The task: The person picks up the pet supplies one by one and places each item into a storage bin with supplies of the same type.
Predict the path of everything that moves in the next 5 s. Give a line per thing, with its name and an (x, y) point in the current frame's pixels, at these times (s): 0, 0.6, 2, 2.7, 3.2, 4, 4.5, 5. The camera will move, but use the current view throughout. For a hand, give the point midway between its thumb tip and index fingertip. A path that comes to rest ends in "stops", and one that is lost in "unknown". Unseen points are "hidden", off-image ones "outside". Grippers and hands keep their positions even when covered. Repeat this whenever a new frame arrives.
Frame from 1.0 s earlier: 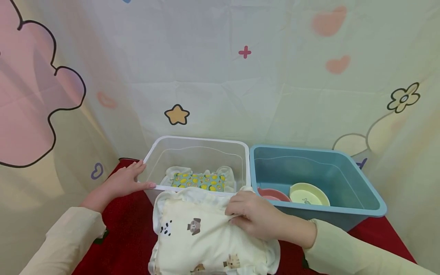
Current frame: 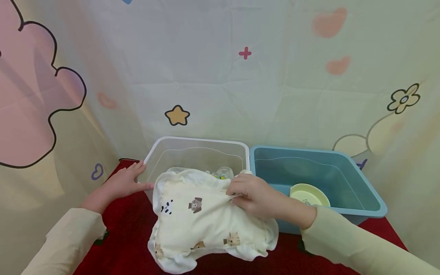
cream ruffled pet pillow with animal print: (211, 218) (210, 209) (206, 182) (205, 171) (205, 166) (204, 162) stops
right hand: (233, 196) (231, 187) (227, 167) (227, 159) (225, 155) (223, 152) (223, 149) (220, 151)

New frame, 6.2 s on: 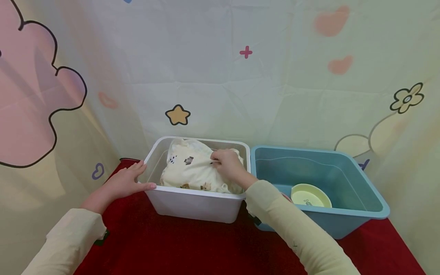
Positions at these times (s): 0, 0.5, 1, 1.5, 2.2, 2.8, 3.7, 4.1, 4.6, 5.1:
cream ruffled pet pillow with animal print: (199, 170) (199, 173) (199, 175) (199, 178) (199, 179) (198, 179) (199, 180) stops
right hand: (218, 162) (217, 165) (214, 168) (214, 171) (212, 171) (212, 172) (214, 174) (215, 174) (214, 174) (212, 175)

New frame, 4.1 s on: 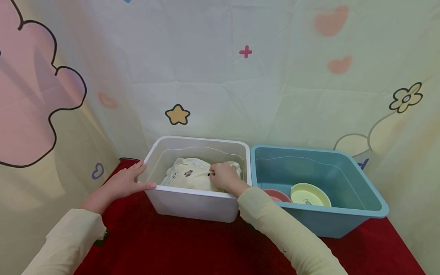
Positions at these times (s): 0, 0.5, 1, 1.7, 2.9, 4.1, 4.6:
right hand: (215, 173) (214, 173) (211, 175) (210, 171) (212, 165) (231, 155) (241, 152)

